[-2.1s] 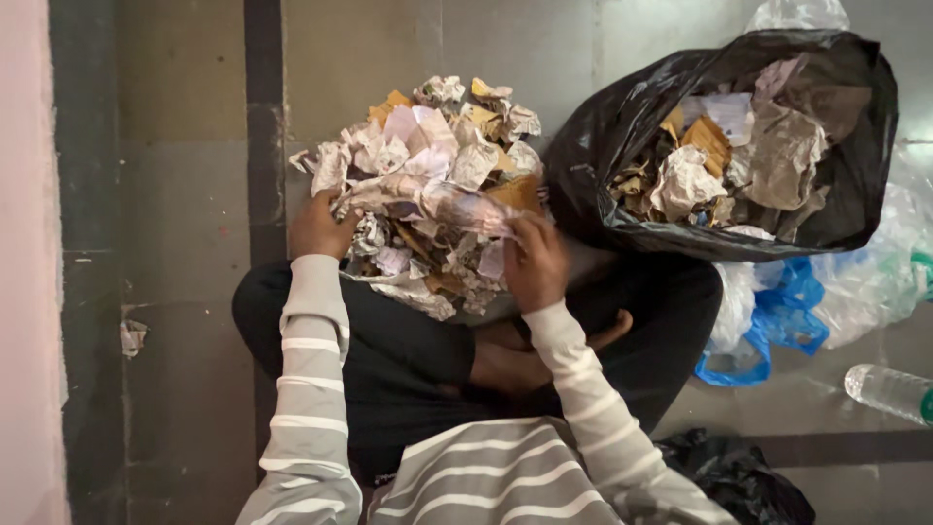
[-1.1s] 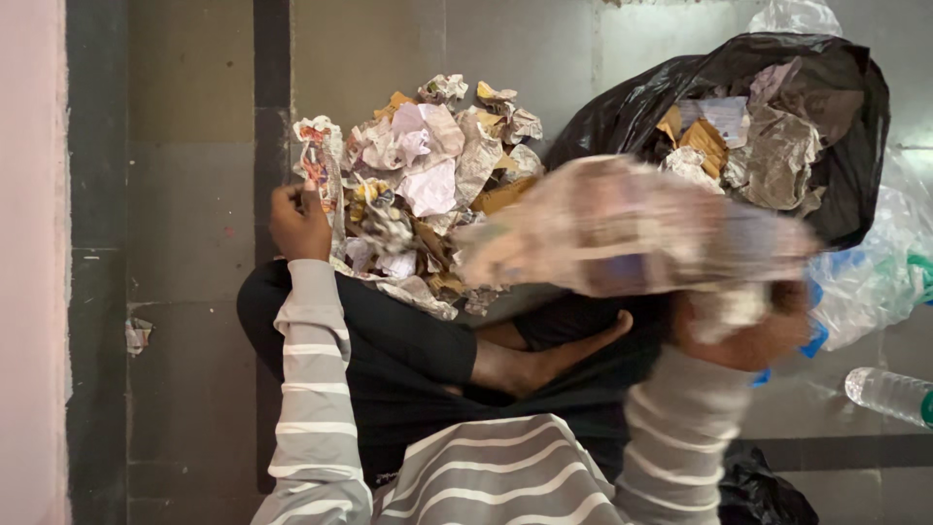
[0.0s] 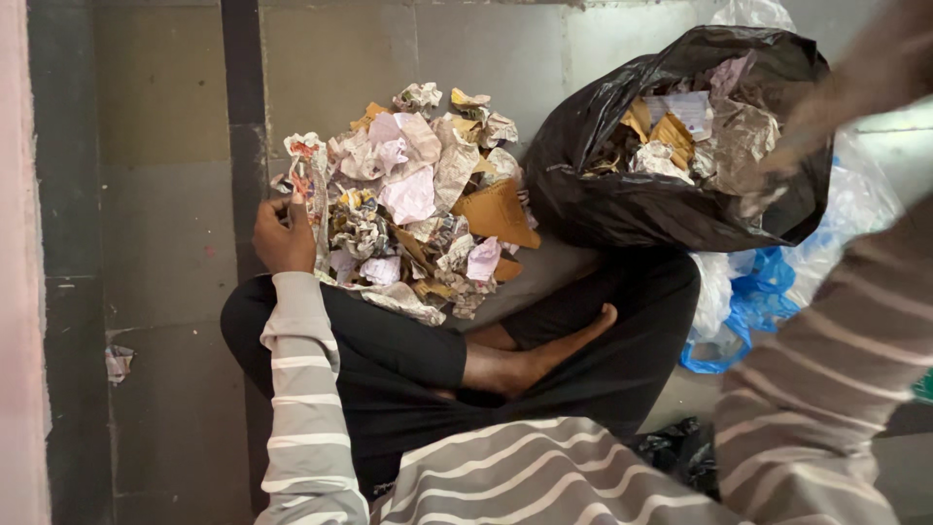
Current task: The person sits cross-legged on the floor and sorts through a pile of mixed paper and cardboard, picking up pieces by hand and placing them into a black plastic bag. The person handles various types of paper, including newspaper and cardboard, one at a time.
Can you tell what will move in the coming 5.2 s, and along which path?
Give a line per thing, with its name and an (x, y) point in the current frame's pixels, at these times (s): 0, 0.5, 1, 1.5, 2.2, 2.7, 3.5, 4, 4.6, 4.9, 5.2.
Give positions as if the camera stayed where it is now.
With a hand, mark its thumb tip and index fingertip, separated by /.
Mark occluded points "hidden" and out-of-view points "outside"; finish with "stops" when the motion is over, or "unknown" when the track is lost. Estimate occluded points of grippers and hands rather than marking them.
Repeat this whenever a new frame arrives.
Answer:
newspaper sheet with blue-purple picture: (824, 109) (673, 132) (677, 147) (666, 203) stops
newspaper sheet with red-orange print: (308, 178) (295, 174) (281, 177) (338, 215) (473, 323) (623, 391) (730, 155) (721, 115) (728, 126) stops
brown cardboard piece: (497, 211) (497, 211) (497, 211) (497, 211) (497, 211) (497, 211) (497, 211) (497, 211) (497, 211) (477, 208) (499, 231)
left hand: (299, 196)/(291, 206) (288, 196)/(282, 204) (272, 209)/(265, 211) (312, 275)/(314, 253) (420, 360)/(437, 360) (312, 452)/(326, 442) (405, 257)/(400, 244) (399, 225)/(356, 196) (391, 227)/(383, 215) stops
right hand: (913, 123)/(904, 110) (695, 175)/(693, 163) (634, 172)/(639, 155) (456, 320)/(466, 277) (515, 343)/(505, 313) (657, 409)/(653, 379) (702, 159)/(722, 133) (629, 158)/(656, 120) (494, 241)/(486, 206) (495, 241)/(498, 210) (527, 248)/(531, 232)

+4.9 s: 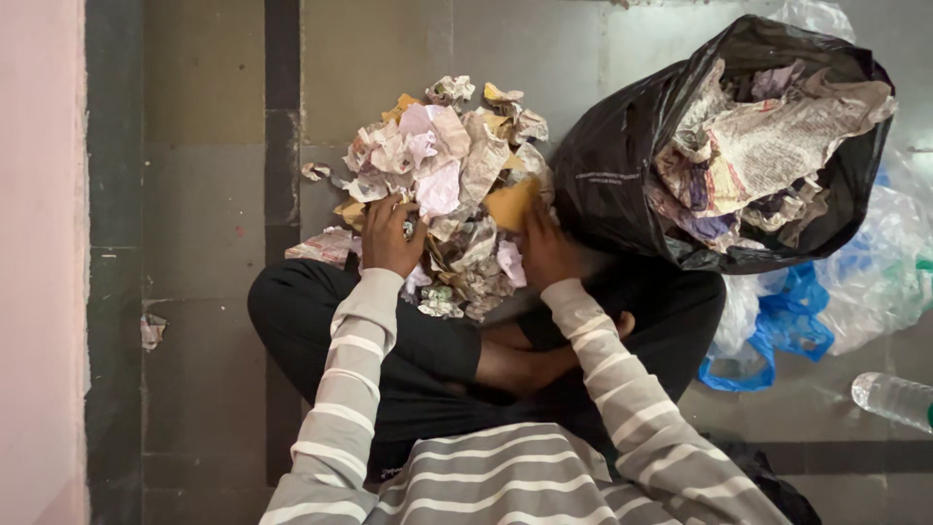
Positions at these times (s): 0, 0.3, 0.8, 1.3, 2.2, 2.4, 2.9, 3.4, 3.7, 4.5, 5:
brown cardboard piece: (512, 204) (533, 229) (737, 141) (725, 118) stops
crumpled newspaper ball: (405, 226) (403, 228) (388, 216) (380, 224) (890, 155) (765, 61) (759, 37) (757, 19) (782, 39) (764, 69) (764, 69)
black plastic bag: (726, 149) (726, 149) (726, 149) (726, 149) (726, 149) (726, 149) (726, 149) (726, 149) (726, 149) (702, 129) (724, 116)
left hand: (423, 222)/(414, 208) (420, 220)/(411, 208) (399, 216)/(372, 196) (389, 236)/(367, 227) (434, 298)/(429, 278) (424, 291)/(420, 272) (402, 266)/(393, 248) (410, 279)/(402, 260) (420, 275)/(411, 255) (407, 281)/(398, 262) (398, 255)/(388, 238)
right hand: (524, 237)/(530, 206) (560, 248)/(565, 232) (750, 199)/(760, 178) (571, 283)/(574, 270) (817, 154)/(923, 155) (737, 145)/(802, 118) (800, 91)/(812, 83) outside (787, 22)/(790, 20) outside (855, 46)/(881, 25)

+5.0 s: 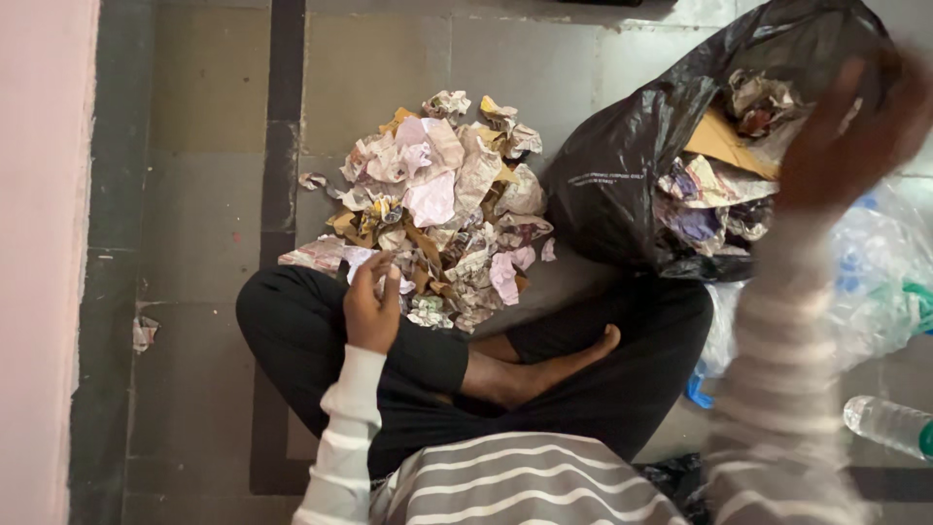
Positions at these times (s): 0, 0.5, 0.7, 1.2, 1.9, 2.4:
pale pink paper piece: (430, 198) (437, 193) (435, 172) (504, 273) (724, 224) (732, 88)
left hand: (396, 271)/(387, 254) (450, 218)/(423, 181) (448, 220)/(437, 203) (490, 296)/(485, 278) (402, 296)/(402, 284) (411, 299)/(410, 287)
right hand: (842, 84)/(866, 66) (521, 342)/(527, 329) (543, 326)/(547, 315) (504, 312)/(537, 261) (719, 245)/(756, 242) (721, 117)/(729, 106)

